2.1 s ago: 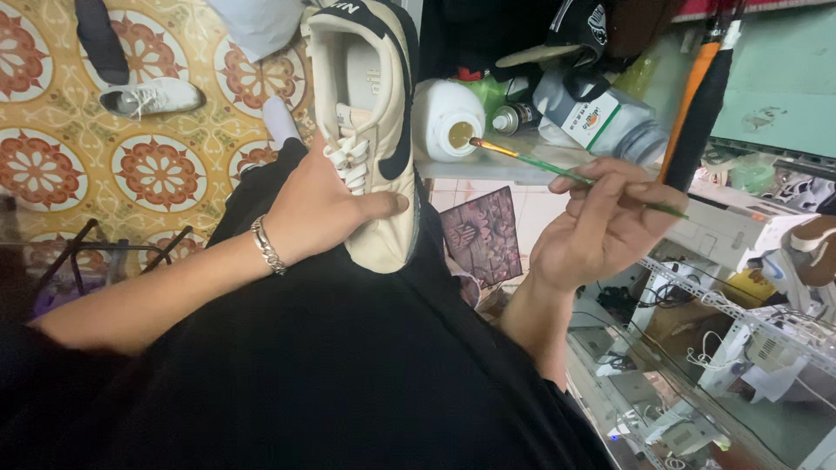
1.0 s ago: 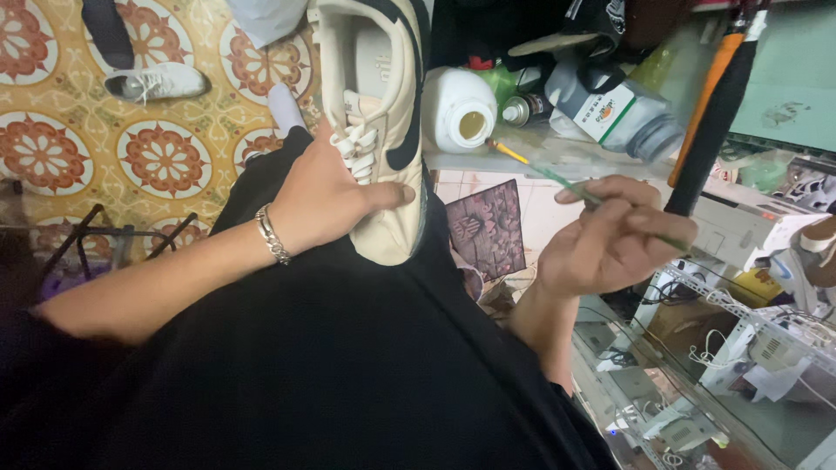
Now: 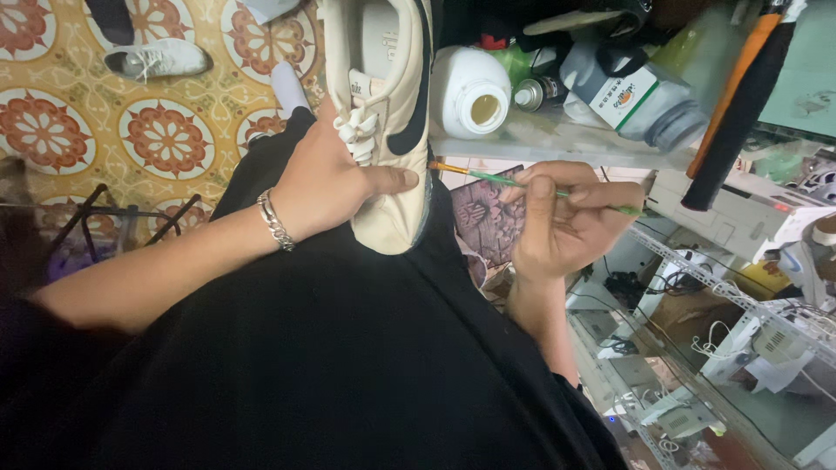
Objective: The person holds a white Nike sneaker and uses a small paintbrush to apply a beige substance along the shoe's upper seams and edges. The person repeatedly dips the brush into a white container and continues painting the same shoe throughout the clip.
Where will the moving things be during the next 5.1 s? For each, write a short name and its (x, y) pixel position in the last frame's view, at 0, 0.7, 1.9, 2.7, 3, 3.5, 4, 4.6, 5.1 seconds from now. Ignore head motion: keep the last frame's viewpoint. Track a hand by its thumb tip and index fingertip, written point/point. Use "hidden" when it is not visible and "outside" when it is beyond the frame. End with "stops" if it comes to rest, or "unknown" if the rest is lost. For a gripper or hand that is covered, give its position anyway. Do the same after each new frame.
small green-handled paintbrush: (536, 188) (538, 206) (531, 221) (534, 230) (534, 225) (537, 218) (536, 227) (604, 187) (525, 128)
left hand: (409, 177)/(380, 98) (412, 176)/(390, 96) (416, 178)/(383, 92) (417, 177)/(385, 90) (419, 175)/(383, 91) (418, 174)/(371, 94) (418, 174)/(369, 99) (417, 182)/(373, 89) (417, 207)/(402, 90)
right hand: (544, 177)/(581, 199) (542, 193)/(578, 217) (536, 213)/(564, 239) (541, 215)/(569, 246) (543, 216)/(567, 243) (546, 207)/(577, 233) (539, 211)/(575, 236) (628, 182)/(652, 211) (515, 115)/(515, 127)

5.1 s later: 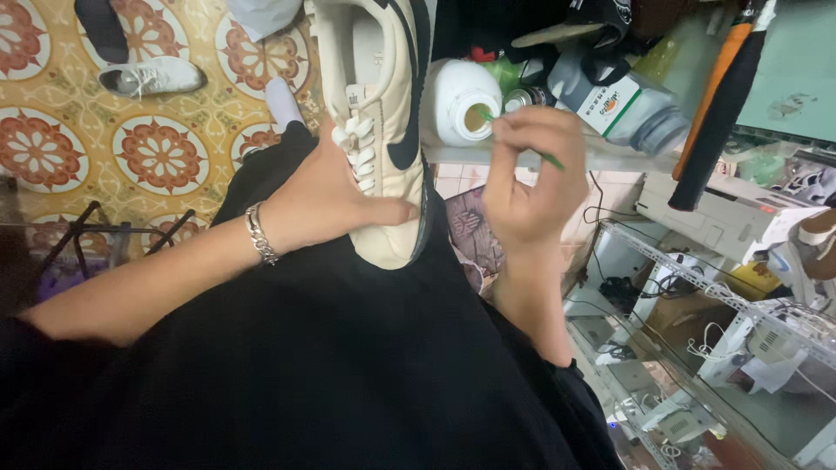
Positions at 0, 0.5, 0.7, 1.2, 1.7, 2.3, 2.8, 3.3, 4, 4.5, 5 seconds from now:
small green-handled paintbrush: (515, 137) (516, 138) (572, 154) (613, 168) (578, 204) (522, 228) (525, 224) (534, 236) (526, 247) (527, 223) (525, 231)
left hand: (412, 215)/(395, 103) (403, 214)/(389, 118) (400, 208)/(397, 136) (399, 206)/(378, 112) (400, 203)/(348, 131) (401, 201)/(350, 130) (402, 201)/(351, 125) (406, 202)/(352, 123) (407, 202)/(354, 132) (408, 203)/(351, 120) (408, 201)/(360, 125)
right hand: (504, 125)/(505, 136) (506, 125)/(515, 130) (583, 143)/(602, 159) (655, 164)/(670, 181) (605, 196)/(630, 217) (538, 214)/(566, 234) (537, 213)/(568, 233) (545, 229)/(580, 247) (530, 238)/(559, 255) (532, 217)/(561, 238) (530, 220)/(557, 239)

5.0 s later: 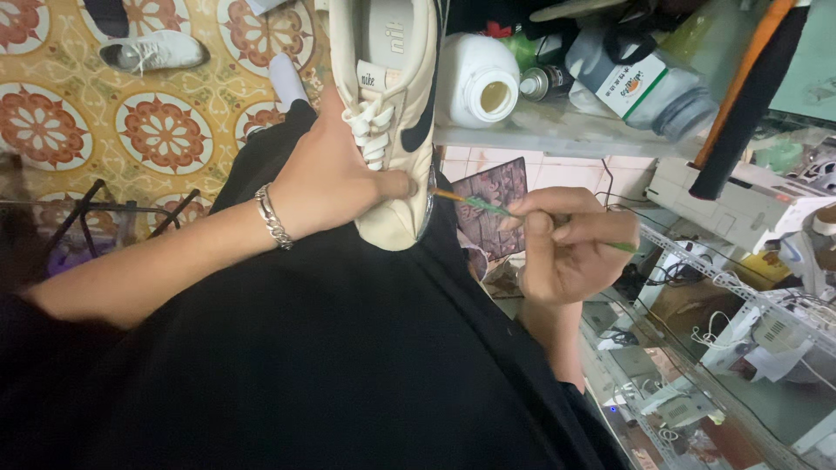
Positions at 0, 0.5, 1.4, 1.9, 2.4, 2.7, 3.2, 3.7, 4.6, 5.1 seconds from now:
small green-handled paintbrush: (534, 219) (536, 204) (528, 118) (513, 112) (599, 142) (624, 150) (617, 181) (538, 234) stops
left hand: (413, 186)/(363, 104) (411, 186)/(359, 101) (405, 187)/(359, 106) (409, 187)/(329, 83) (427, 204)/(369, 88) (416, 221)/(376, 90) (405, 217)/(365, 152) (414, 205)/(352, 102) (419, 205)/(343, 100) (418, 203)/(351, 100)
right hand: (541, 208)/(569, 229) (545, 192)/(573, 212) (511, 99)/(521, 118) (499, 98)/(496, 109) (602, 125)/(623, 145) (657, 147)/(678, 160) (652, 176)/(671, 205) (552, 216)/(585, 239) stops

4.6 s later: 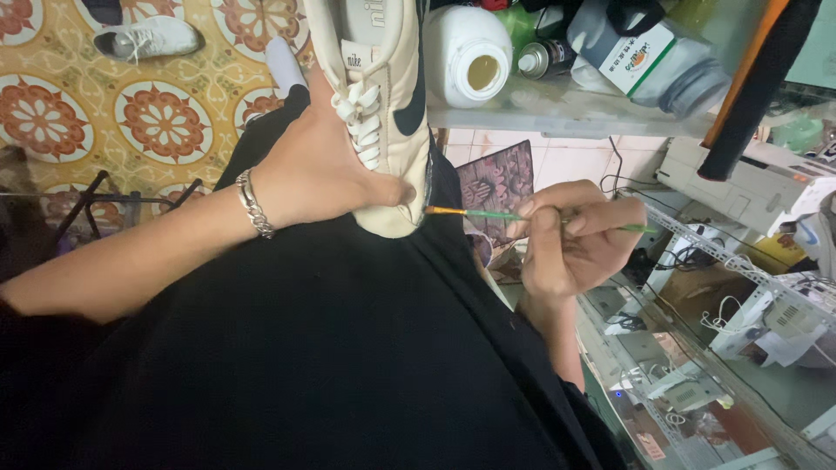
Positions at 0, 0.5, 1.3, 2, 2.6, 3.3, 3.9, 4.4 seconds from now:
small green-handled paintbrush: (539, 219) (539, 225) (541, 233) (545, 225) (549, 214) (607, 147) (506, 89) (655, 133)
left hand: (411, 192)/(331, 83) (409, 190)/(338, 83) (412, 191)/(338, 82) (410, 191)/(346, 91) (414, 190)/(329, 72) (410, 183)/(381, 75) (404, 171)/(359, 68) (404, 181)/(367, 68)
right hand: (547, 204)/(580, 225) (545, 206)/(582, 229) (540, 214)/(582, 240) (549, 209)/(581, 234) (553, 198)/(583, 225) (630, 135)/(645, 175) (485, 62)/(474, 91) (670, 116)/(694, 142)

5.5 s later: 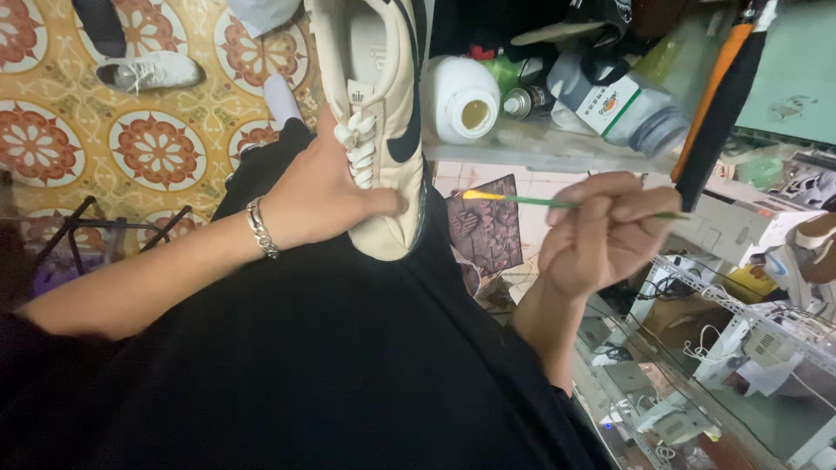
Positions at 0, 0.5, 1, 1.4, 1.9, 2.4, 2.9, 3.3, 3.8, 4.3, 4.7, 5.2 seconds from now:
small green-handled paintbrush: (575, 205) (519, 217) (519, 218) (522, 208) (524, 213) (529, 213) (528, 225) (531, 215) (528, 203) (526, 196) (601, 188) (515, 137)
left hand: (404, 206)/(341, 118) (405, 204)/(342, 109) (405, 203)/(350, 113) (408, 202)/(347, 110) (407, 201)/(354, 114) (407, 201)/(354, 117) (408, 201)/(354, 118) (409, 202)/(348, 113) (407, 202)/(324, 93) (406, 203)/(323, 94) (408, 188)/(392, 99) (392, 186)/(343, 101)
right hand: (598, 190)/(616, 218) (531, 201)/(558, 213) (536, 202)/(562, 211) (535, 189)/(559, 198) (540, 193)/(560, 208) (542, 192)/(567, 211) (539, 203)/(565, 220) (544, 190)/(569, 209) (543, 180)/(568, 201) (540, 175)/(568, 196) (633, 181)/(646, 208) (499, 124)/(510, 138)

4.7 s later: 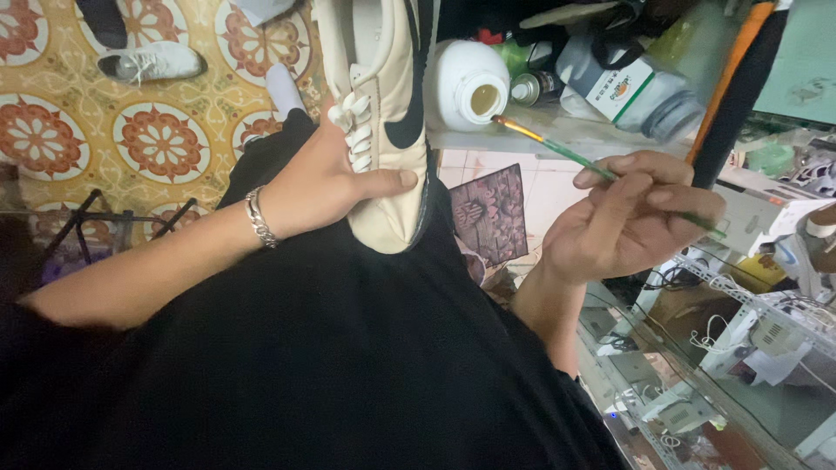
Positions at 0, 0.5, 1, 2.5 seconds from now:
small green-handled paintbrush: (609, 175) (520, 123) (506, 119) (615, 158)
left hand: (411, 177)/(394, 85) (394, 175)/(344, 89) (392, 175)/(358, 109) (399, 177)/(331, 83)
right hand: (642, 167)/(655, 195) (504, 109)/(515, 123) (491, 107)/(494, 110) (662, 156)/(682, 172)

